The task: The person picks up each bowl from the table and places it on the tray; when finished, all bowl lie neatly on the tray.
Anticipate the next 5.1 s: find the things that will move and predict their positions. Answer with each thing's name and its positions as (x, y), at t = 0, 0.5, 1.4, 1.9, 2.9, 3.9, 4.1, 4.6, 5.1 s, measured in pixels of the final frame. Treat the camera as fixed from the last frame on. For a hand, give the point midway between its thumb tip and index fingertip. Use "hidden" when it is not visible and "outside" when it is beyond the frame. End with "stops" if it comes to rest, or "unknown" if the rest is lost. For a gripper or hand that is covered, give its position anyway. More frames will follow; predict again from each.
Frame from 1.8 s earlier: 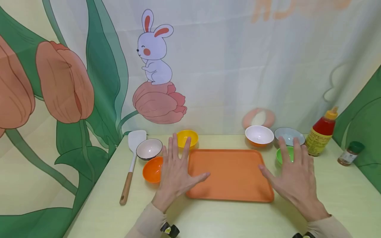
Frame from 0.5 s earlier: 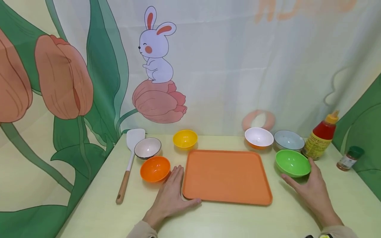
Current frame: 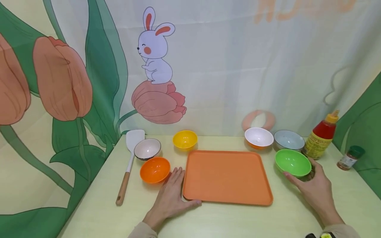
green plastic bowl: (293, 163) (288, 161) (237, 148) (218, 146) (199, 149) (195, 152) stops
right hand: (290, 161) (284, 159) (237, 148) (218, 145) (201, 148) (198, 149) (200, 148) (209, 141) (234, 138)

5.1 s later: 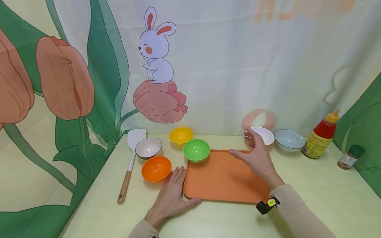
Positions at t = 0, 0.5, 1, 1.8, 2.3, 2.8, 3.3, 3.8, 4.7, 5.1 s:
orange bowl with white inside: (261, 137) (261, 137) (261, 137) (261, 137) (257, 137) (256, 137) (256, 136) (255, 137) (262, 129) (255, 129)
right hand: (235, 137) (258, 144) (261, 148) (257, 142) (254, 140) (253, 138) (250, 136) (250, 135) (258, 129) (252, 130)

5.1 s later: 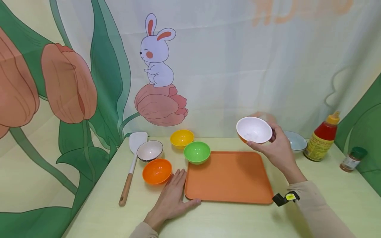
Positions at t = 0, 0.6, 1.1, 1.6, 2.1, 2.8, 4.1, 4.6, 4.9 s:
orange bowl with white inside: (254, 131) (236, 141) (229, 147) (227, 152) stops
pale blue ceramic bowl: (296, 141) (296, 141) (296, 141) (296, 141) (296, 141) (296, 141) (296, 141) (290, 142) (288, 141)
right hand: (251, 131) (235, 140) (228, 145) (226, 150) (225, 151) (234, 140) (285, 134) (287, 140) (286, 141)

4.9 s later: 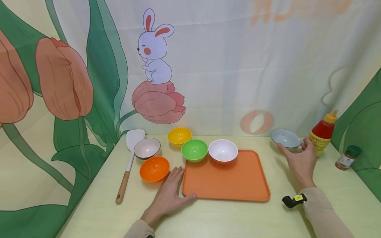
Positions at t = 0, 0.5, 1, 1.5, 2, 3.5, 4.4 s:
pale blue ceramic bowl: (285, 139) (284, 139) (284, 139) (283, 140) (277, 144) (253, 154) (253, 154)
right hand: (283, 139) (279, 139) (277, 139) (278, 138) (273, 143) (251, 151) (267, 136)

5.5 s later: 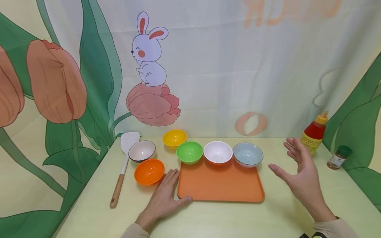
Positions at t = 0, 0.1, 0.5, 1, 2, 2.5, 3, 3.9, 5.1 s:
orange plastic bowl: (149, 173) (149, 173) (149, 173) (149, 173) (149, 173) (149, 173) (149, 173) (149, 173) (192, 165)
left hand: (186, 178) (186, 178) (186, 177) (187, 178) (181, 171) (156, 161) (147, 163) (150, 168) (191, 161)
right hand: (274, 149) (273, 154) (261, 168) (251, 180) stops

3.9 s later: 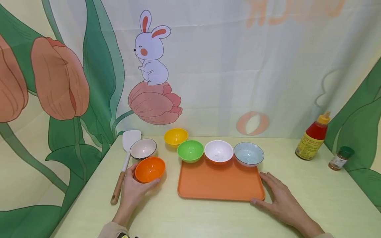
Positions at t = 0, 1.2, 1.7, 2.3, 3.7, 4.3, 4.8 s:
orange plastic bowl: (150, 171) (193, 163) (226, 165) (247, 177) (251, 181) stops
left hand: (151, 166) (191, 160) (221, 161) (241, 171) (219, 144) (169, 125) (143, 124)

